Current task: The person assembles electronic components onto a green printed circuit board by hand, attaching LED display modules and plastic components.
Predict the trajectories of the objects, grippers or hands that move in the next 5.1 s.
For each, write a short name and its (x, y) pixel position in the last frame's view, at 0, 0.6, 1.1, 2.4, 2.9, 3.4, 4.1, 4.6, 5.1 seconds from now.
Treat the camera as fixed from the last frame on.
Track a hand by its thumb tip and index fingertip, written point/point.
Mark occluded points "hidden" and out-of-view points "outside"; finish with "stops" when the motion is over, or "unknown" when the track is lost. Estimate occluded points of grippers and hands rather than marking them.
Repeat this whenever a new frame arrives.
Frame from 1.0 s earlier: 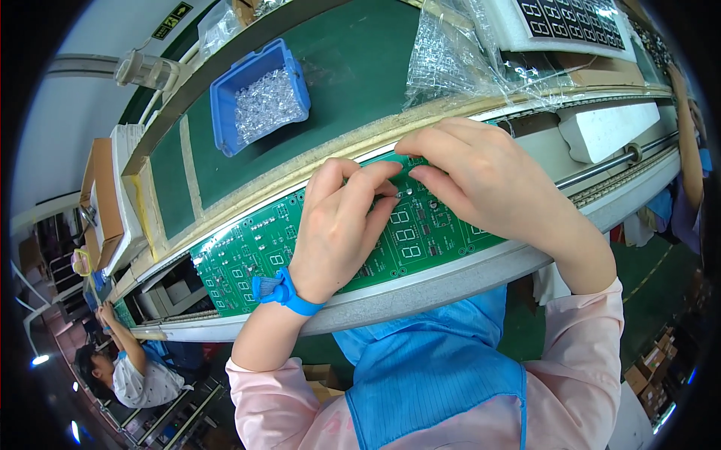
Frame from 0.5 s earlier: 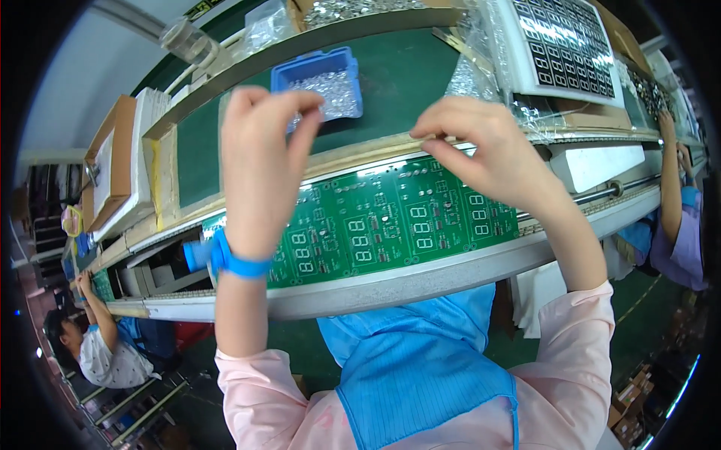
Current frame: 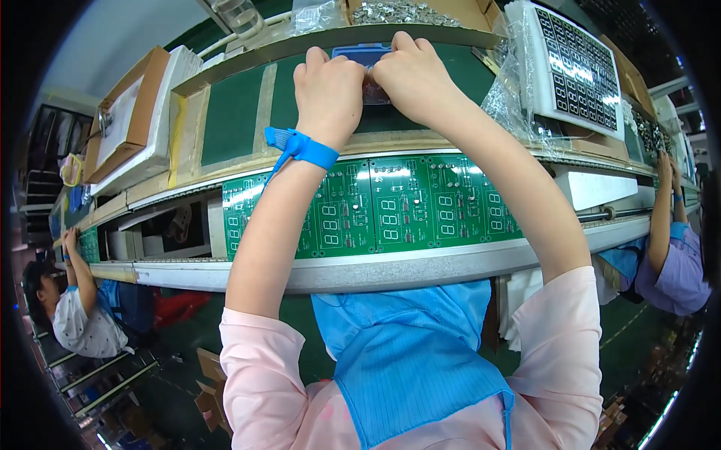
small clear LED: hidden (416, 157) (425, 174) (426, 175) (420, 185) (426, 185) (415, 184) (418, 187) (424, 184)
small clear LED: hidden (441, 146) (451, 174) (435, 176) hidden hidden hidden hidden hidden
left hand: (355, 87)/(357, 80) (407, 162)/(411, 148) (405, 189)/(420, 172) (407, 189)/(418, 175) (410, 190)/(420, 177) (412, 192)/(423, 182) (404, 190)/(411, 181) (405, 191)/(416, 182) (413, 192)/(424, 178)
right hand: (384, 85)/(385, 82) (451, 143)/(441, 141) (457, 178)/(450, 167) (448, 184)/(439, 166) (389, 85)/(392, 79) (381, 75)/(377, 76) (438, 103)/(441, 99) (450, 109)/(449, 100) (444, 102)/(448, 98)

